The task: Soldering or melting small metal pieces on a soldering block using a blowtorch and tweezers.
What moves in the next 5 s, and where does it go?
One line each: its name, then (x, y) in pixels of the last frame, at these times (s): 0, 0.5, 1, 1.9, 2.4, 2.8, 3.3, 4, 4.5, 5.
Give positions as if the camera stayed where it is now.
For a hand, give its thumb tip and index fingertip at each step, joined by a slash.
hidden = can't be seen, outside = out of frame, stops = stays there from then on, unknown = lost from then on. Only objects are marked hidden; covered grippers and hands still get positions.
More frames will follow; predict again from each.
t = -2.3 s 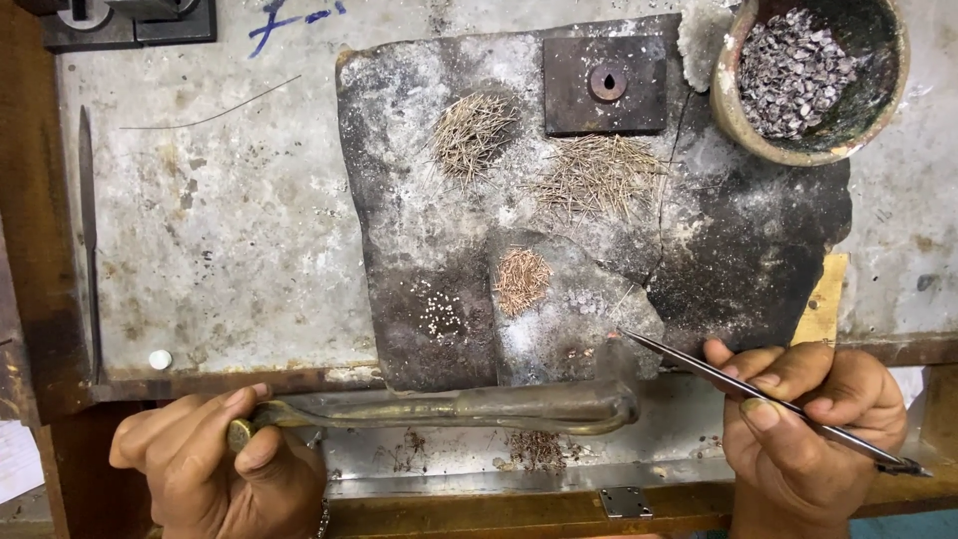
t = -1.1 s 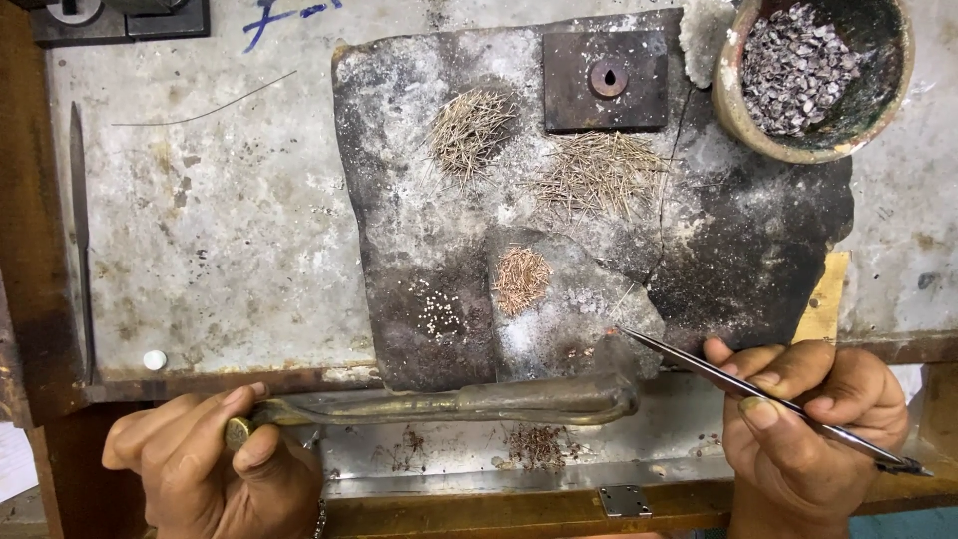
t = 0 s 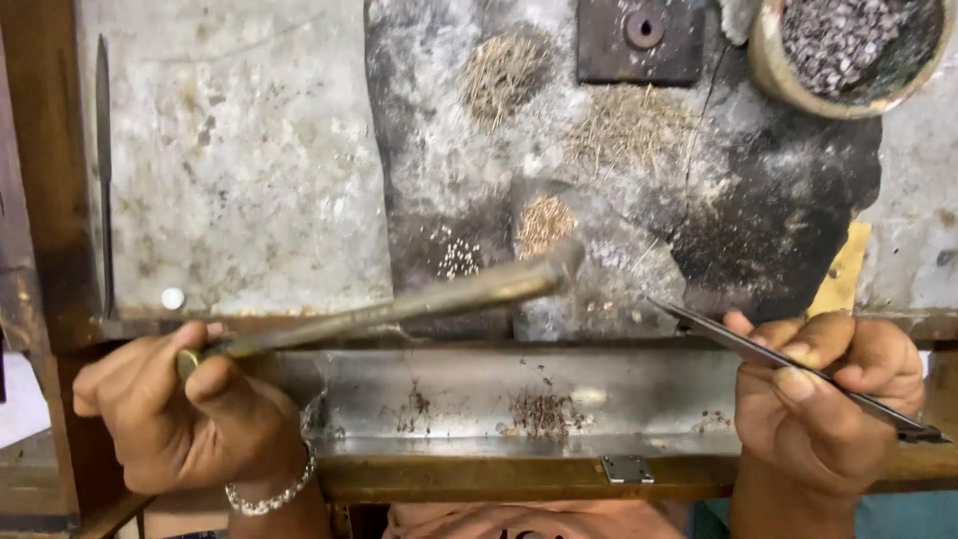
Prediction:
brass blowtorch: (389, 311) (380, 285) (374, 319) (375, 332) (377, 328) (406, 335) (436, 340) (436, 354) stops
steel tweezers: (790, 368) (667, 470) (880, 352) (835, 286) (837, 281) (786, 363) (767, 373) stops
left hand: (212, 365)/(197, 337) (179, 373)/(169, 337) (169, 392)/(166, 352) (173, 387)/(182, 353) (181, 379)/(178, 350) (224, 368)/(211, 339) (261, 356)/(252, 330) (251, 363)/(242, 332) (255, 356)/(254, 331) (256, 357)/(255, 329)
right hand: (790, 375)/(837, 376) (632, 471)/(659, 472) (881, 361)/(924, 356) (823, 285)/(868, 269) (817, 282)/(873, 265) (773, 363)/(834, 374) (761, 379)/(819, 396) (762, 378)/(821, 385) stops

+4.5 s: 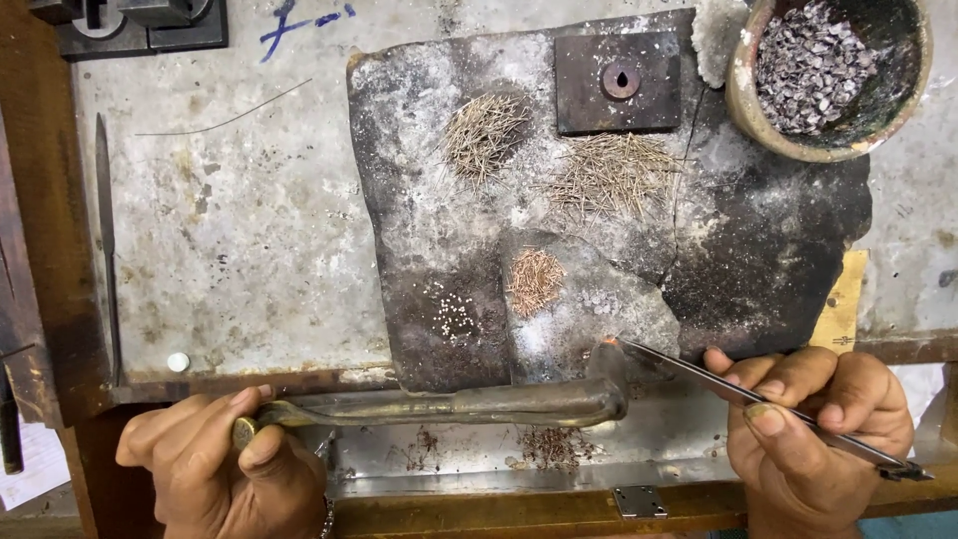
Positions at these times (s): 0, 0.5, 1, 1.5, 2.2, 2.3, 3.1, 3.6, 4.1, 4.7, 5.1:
brass blowtorch: (434, 407) (437, 405) (438, 406) (418, 404) (366, 355) (365, 353) (373, 368) (371, 377) (373, 374) (378, 375) (379, 386)
steel tweezers: (771, 407) (772, 406) (771, 406) (772, 406) (771, 479) (734, 500) outside (835, 481) (867, 423) (840, 415) (826, 406)
left hand: (253, 428)/(252, 398) (254, 429)/(254, 395) (255, 425)/(255, 396) (231, 421)/(234, 399) (189, 439)/(173, 403) (181, 445)/(173, 406) (178, 465)/(178, 422) (170, 463)/(169, 426) (185, 451)/(182, 421) (196, 440)/(192, 413) (202, 447)/(190, 418)
right hand: (763, 415)/(827, 422) (766, 415)/(824, 419) (764, 415)/(824, 421) (765, 413)/(827, 421) (758, 484)/(825, 491) (703, 507)/(758, 511) outside (786, 463)/(855, 510) (894, 445)/(947, 436) (843, 409)/(899, 436) (803, 400)/(873, 423)

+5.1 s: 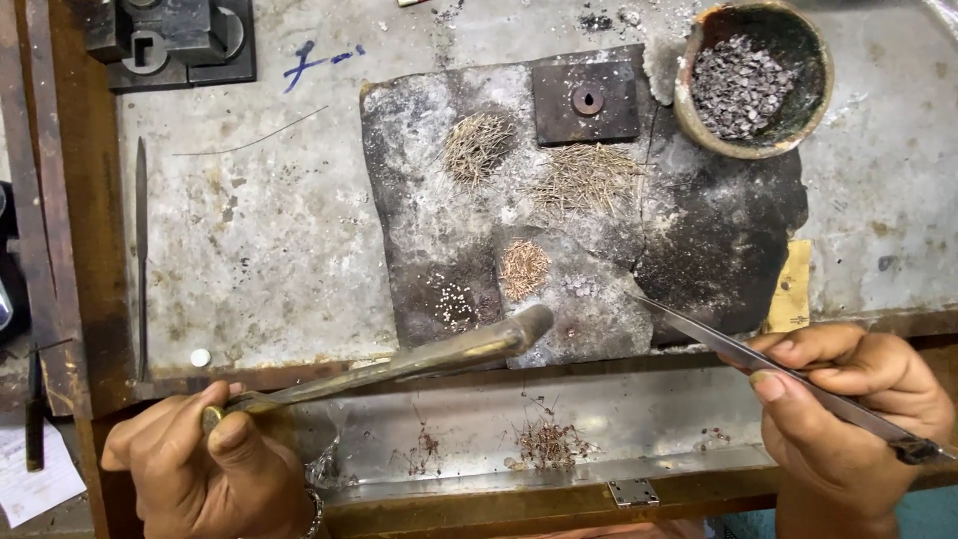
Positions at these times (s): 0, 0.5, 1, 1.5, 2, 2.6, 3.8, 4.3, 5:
brass blowtorch: (386, 370) (410, 377) (417, 386) (419, 391) (420, 392) (423, 393) (424, 391) (403, 390) (375, 370)
steel tweezers: (786, 377) (728, 370) (724, 374) (720, 374) (724, 375) (723, 375) (723, 374) (723, 373) (719, 444)
left hand: (232, 417)/(216, 398) (253, 406)/(250, 382) (259, 410)/(255, 386) (254, 415)/(246, 389) (255, 415)/(247, 392) (254, 414)/(248, 389) (256, 414)/(251, 386) (238, 413)/(228, 395) (212, 418)/(202, 395)
right hand: (766, 374)/(826, 388) (726, 382)/(771, 381) (723, 390)/(763, 391) (727, 388)/(766, 387) (727, 387)/(768, 386) (727, 386)/(768, 387) (729, 385)/(767, 386) (727, 385)/(766, 389) (708, 453)/(748, 442)

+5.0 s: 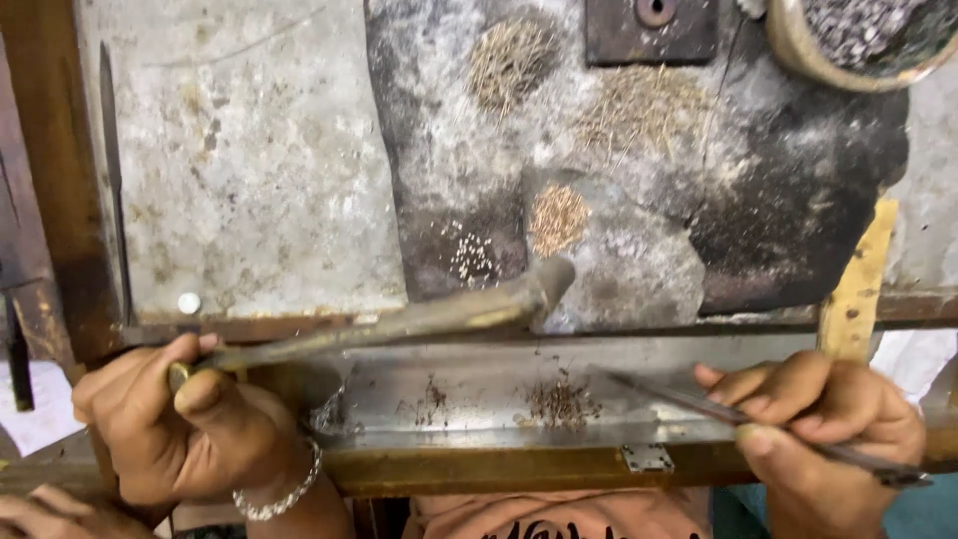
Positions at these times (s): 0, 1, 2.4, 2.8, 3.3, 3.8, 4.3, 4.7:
brass blowtorch: (382, 328) (386, 319) (333, 304) (353, 319) (366, 331) (324, 281) (292, 250) (292, 255)
steel tweezers: (763, 428) (676, 478) (729, 396) (750, 394) (715, 398) (656, 482) (440, 461) (427, 431)
left hand: (197, 378)/(188, 349) (187, 374)/(186, 356) (128, 408)/(145, 353) (159, 395)/(171, 352) (164, 395)/(179, 356) (117, 395)/(126, 354) (90, 400)/(107, 354) (85, 400)/(106, 352)
right hand: (748, 436)/(801, 430) (655, 493)/(695, 498) (698, 411)/(752, 412) (716, 400)/(772, 405) (687, 427)/(731, 426) (608, 468)/(638, 466) (423, 477)/(430, 467) (415, 445)/(428, 439)

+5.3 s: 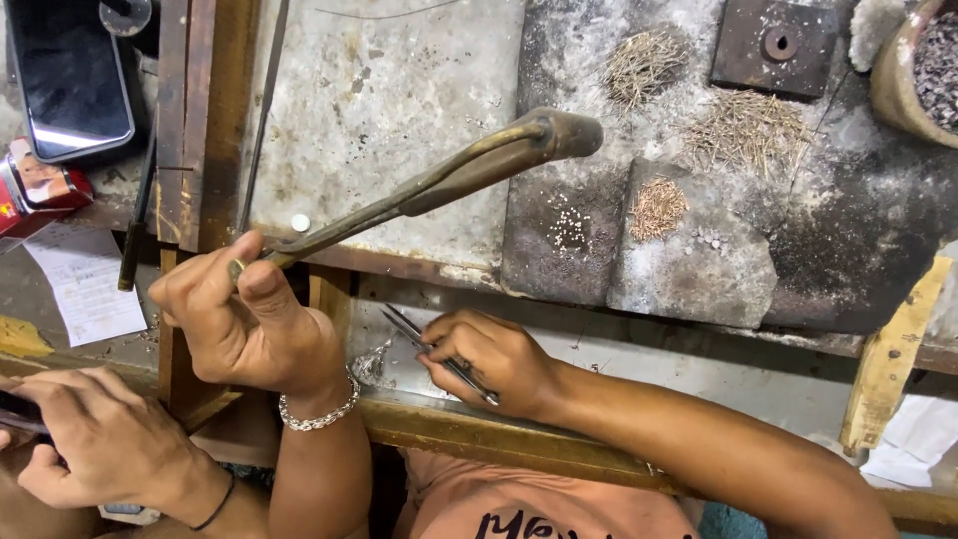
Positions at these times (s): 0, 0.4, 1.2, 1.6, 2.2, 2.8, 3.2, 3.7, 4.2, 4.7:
brass blowtorch: (422, 189) (427, 191) (430, 183) (424, 185) (422, 176) (417, 173) stops
steel tweezers: (442, 355) (427, 333) (464, 397) (447, 367) (447, 365) (484, 388) (486, 375) (478, 366) (494, 373) (532, 394)
small bunch of silver wire pieces: (368, 364) (368, 364) (368, 364) (368, 364) (376, 304) stops
right hand: (425, 361)/(437, 359) (418, 342)/(421, 341) (460, 397)/(464, 402) (439, 380)/(434, 374) (436, 381)/(440, 371) (466, 396)/(476, 397) (471, 373)/(471, 375) (463, 377)/(467, 374) (472, 386)/(487, 384) (513, 405)/(519, 400)

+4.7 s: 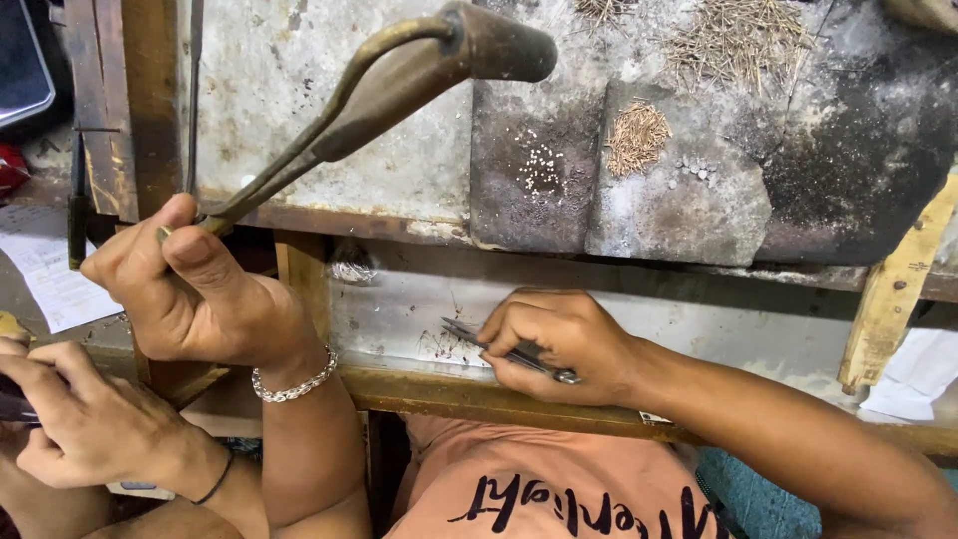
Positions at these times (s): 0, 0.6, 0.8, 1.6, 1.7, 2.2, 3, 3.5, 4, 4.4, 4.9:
brass blowtorch: (352, 117) (373, 193) (389, 204) (412, 244) (412, 239) (424, 203) (430, 171) (428, 185) (451, 220) (466, 240) (458, 247)
steel tweezers: (510, 350) (691, 429) (729, 407) (779, 310) (777, 309) (743, 314) (700, 272) (708, 295) (777, 322) (768, 327) (740, 315)
left hand: (174, 237)/(192, 216) (195, 261)/(201, 228) (199, 255)/(206, 226) (232, 247)/(237, 224) (239, 249)/(236, 219) (245, 236)/(238, 216) (261, 228)/(253, 214) (257, 235)/(248, 221) (279, 236)/(275, 226) (303, 244)/(293, 228) (296, 248)/(288, 235)
right hand: (491, 364)/(498, 358) (647, 424)/(677, 430) (711, 439)/(761, 435) (757, 324)/(810, 325) (744, 328)/(804, 332) (726, 349)/(764, 344) outside (710, 339)/(731, 340) (746, 341)/(811, 340) (737, 352)/(795, 347) (757, 414)/(729, 388)

